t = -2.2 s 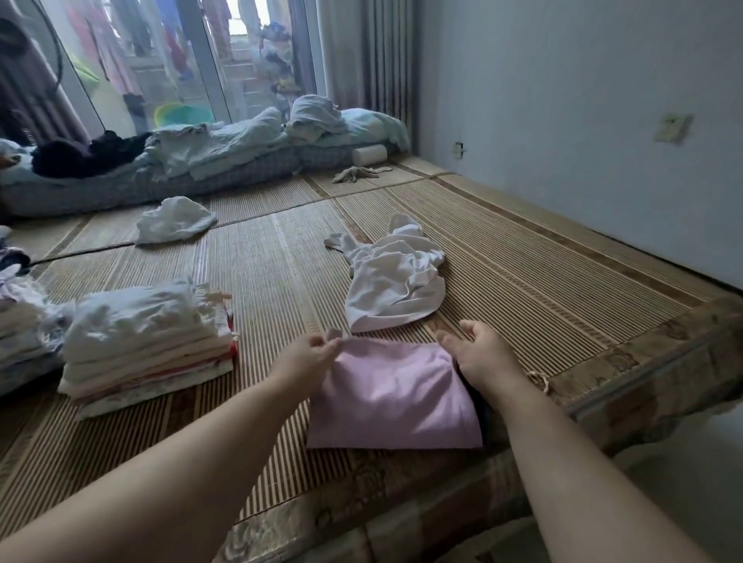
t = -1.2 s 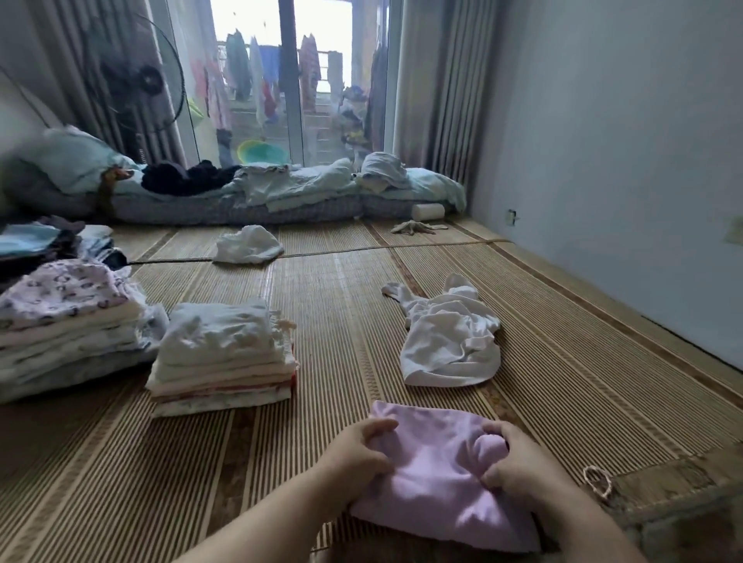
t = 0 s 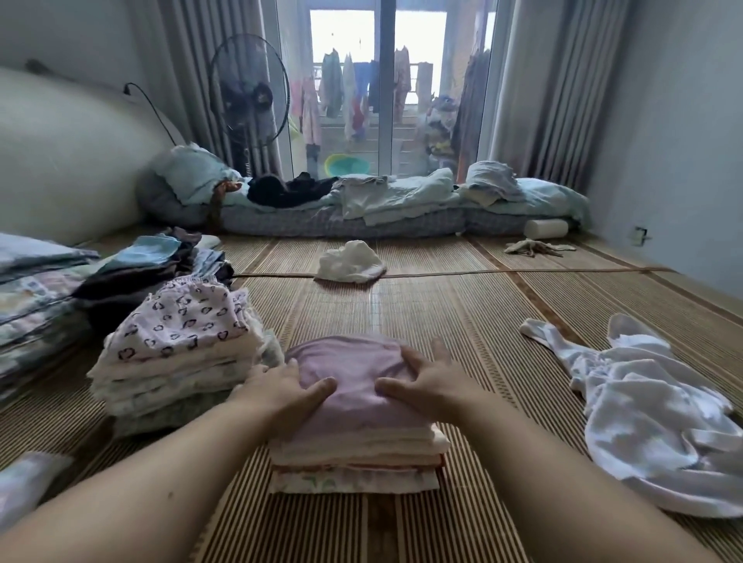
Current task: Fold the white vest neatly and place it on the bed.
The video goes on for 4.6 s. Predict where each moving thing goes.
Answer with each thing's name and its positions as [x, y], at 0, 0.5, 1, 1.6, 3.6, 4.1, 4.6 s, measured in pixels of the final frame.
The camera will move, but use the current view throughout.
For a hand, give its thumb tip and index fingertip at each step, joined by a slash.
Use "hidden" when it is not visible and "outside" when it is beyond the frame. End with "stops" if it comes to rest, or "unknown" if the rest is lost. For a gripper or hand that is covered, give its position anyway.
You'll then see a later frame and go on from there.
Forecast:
pink top: [352, 383] [334, 369] stops
white vest: [650, 412] [650, 412] [660, 407] outside [711, 494] [705, 460] outside
left hand: [333, 376]/[293, 355] [630, 549]/[615, 450] [654, 460]/[659, 457] outside unknown
right hand: [372, 383]/[394, 338] [670, 534]/[690, 461] outside outside/[711, 499] unknown

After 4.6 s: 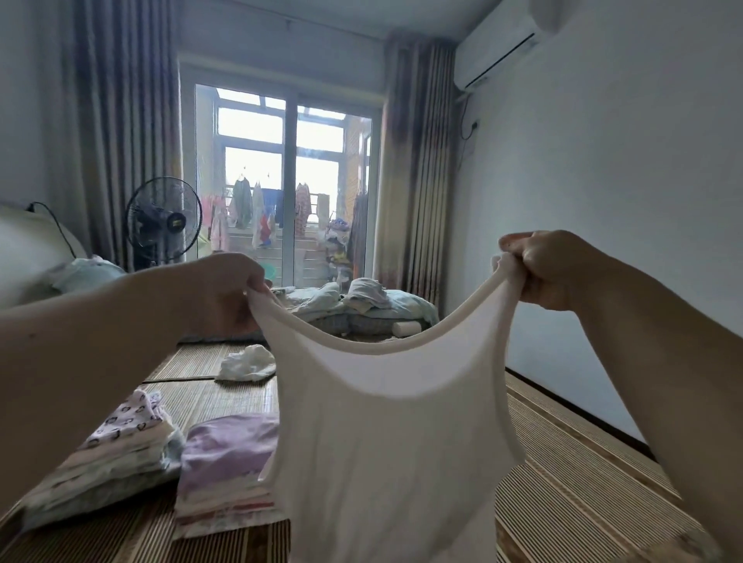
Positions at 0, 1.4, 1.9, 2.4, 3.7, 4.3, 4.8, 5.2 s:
white vest: [392, 447] [432, 413] [468, 306] [466, 473] [448, 494] [430, 478] [433, 472] [432, 493]
left hand: [264, 289]/[271, 287] [369, 305]/[370, 312] [400, 252]/[403, 248] [396, 499]/[391, 506] [391, 479]/[397, 446] [418, 510]/[390, 475] [380, 526]/[373, 484] outside/[404, 554]
right hand: [499, 249]/[490, 248] [507, 324]/[498, 325] [547, 248]/[543, 246] [567, 506]/[574, 513] [481, 467]/[495, 443] [451, 472]/[448, 450] [409, 556]/[411, 521] [474, 555]/[466, 561]

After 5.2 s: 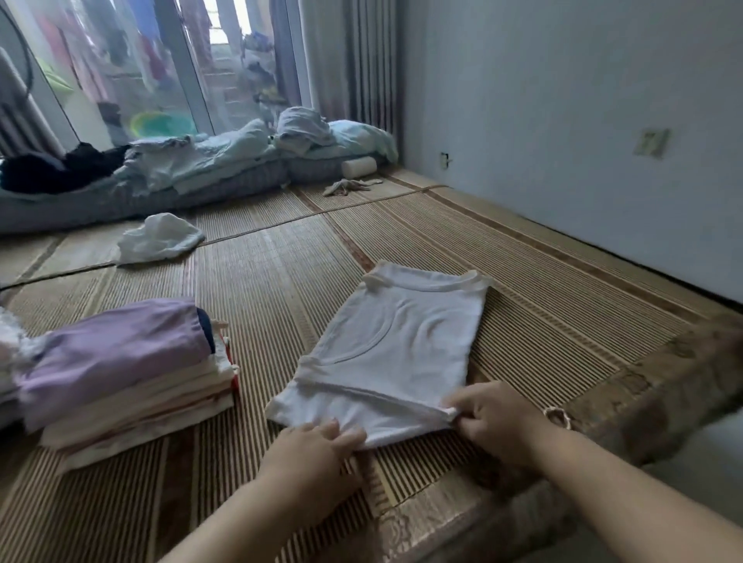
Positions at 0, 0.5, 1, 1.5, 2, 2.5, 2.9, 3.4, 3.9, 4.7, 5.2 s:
white vest: [395, 354] [401, 374] [402, 378] [399, 382] [402, 377] [403, 374] [399, 378] [399, 369] [406, 370] [401, 381] [401, 377]
left hand: [363, 472]/[365, 425] [336, 466]/[341, 461] [294, 471]/[301, 475] [283, 473]/[290, 488] [323, 344]/[320, 313] [341, 448]/[364, 403] [347, 396]/[349, 362] [342, 369]/[342, 348] [321, 419]/[326, 425] [353, 368]/[334, 369] [339, 371]/[331, 349]
right hand: [449, 419]/[439, 426] [494, 435]/[488, 438] [473, 528]/[456, 458] [493, 467]/[503, 478] [510, 349]/[503, 344] [453, 475]/[427, 406] [466, 394]/[470, 384] [472, 371]/[467, 342] [495, 414]/[499, 422] [441, 354]/[471, 351] [462, 340]/[473, 322]

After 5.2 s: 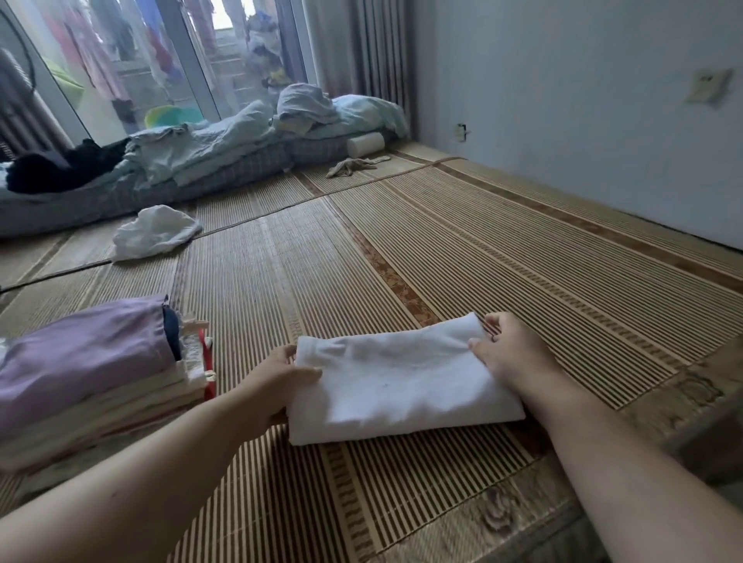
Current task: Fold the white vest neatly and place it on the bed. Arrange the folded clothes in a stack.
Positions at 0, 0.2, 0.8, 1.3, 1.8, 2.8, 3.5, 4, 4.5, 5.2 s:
white vest: [401, 381] [392, 379] [334, 390] [361, 407] [353, 425] [205, 424] [127, 352] [83, 342] stops
left hand: [322, 377]/[318, 351] [322, 374]/[325, 326] [298, 351]/[303, 336] [329, 420]/[288, 378] [343, 392]/[356, 347] [91, 488]/[143, 388] [63, 363]/[51, 323] [20, 376]/outside outside outside/[1, 298]
right hand: [470, 337]/[485, 315] [451, 307]/[466, 285] [303, 425]/[313, 349] [369, 365]/[396, 324] [324, 461]/[389, 365] [166, 452]/[185, 331] [80, 356]/[125, 311] [22, 382]/[91, 283] outside [3, 343]/[30, 279]

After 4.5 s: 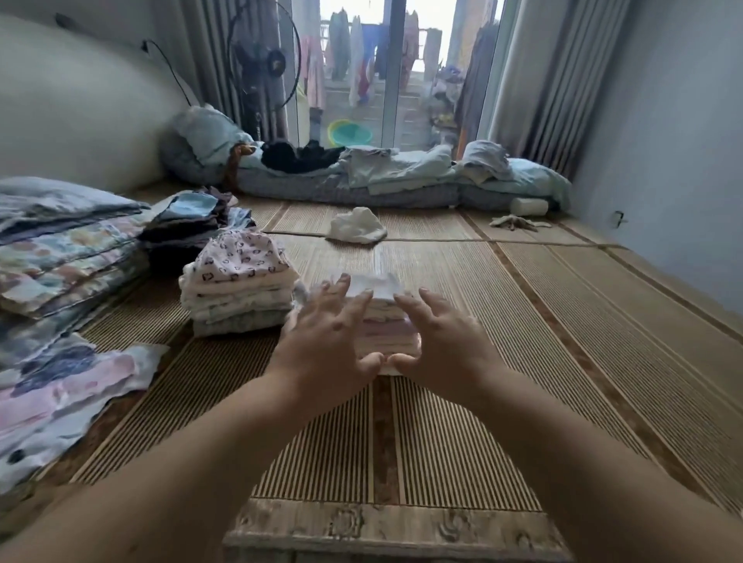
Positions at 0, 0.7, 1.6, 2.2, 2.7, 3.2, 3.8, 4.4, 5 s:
pink top: [385, 329] [385, 329] [385, 329] [360, 326] [417, 313] [693, 315] outside [696, 298] [696, 298]
white vest: [377, 293] [377, 293] [377, 293] [360, 296] [419, 276] [689, 272] [739, 319] outside outside
stack of folded pale clothes: [385, 351] [385, 351] [385, 351] [362, 355] [415, 353] [677, 367] [738, 414] outside outside
left hand: [385, 349]/[369, 278] [359, 280]/[350, 252] [345, 284]/[313, 286] [341, 285]/[329, 284] [398, 260]/[385, 262] [688, 260]/[633, 256] outside/[662, 299] [641, 204]/[614, 167] [267, 208]/[262, 177]
right hand: [384, 356]/[396, 287] [367, 280]/[370, 246] [383, 286]/[398, 297] [378, 289]/[395, 292] [446, 275]/[454, 281] [729, 274]/[710, 278] outside [623, 207]/[636, 164] [259, 188]/[268, 171]

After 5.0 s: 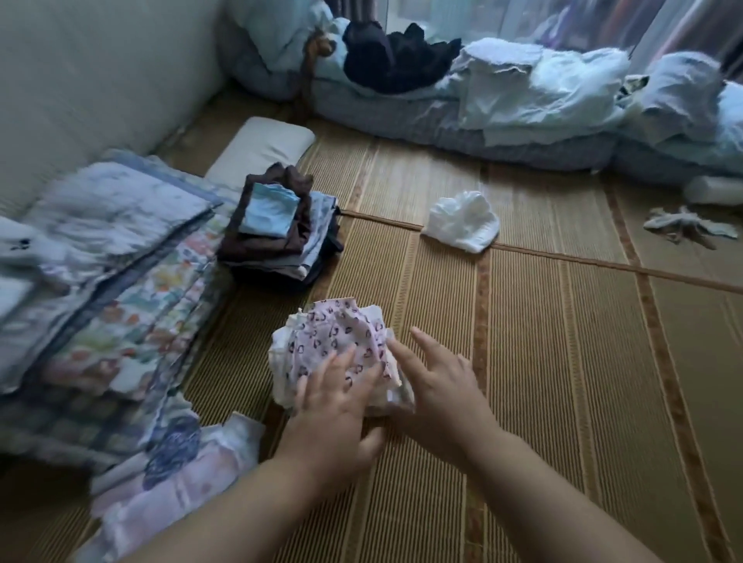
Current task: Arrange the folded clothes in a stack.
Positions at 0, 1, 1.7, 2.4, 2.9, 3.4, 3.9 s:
clothes stack topped with pink leopard-print shorts: [337, 352] [335, 356] [627, 479] outside outside outside outside
left hand: [387, 419]/[380, 349] [313, 366]/[300, 332] [576, 475]/[531, 389] outside outside outside outside
right hand: [379, 397]/[387, 330] [363, 353]/[377, 332] [680, 493]/[651, 442] outside outside outside outside

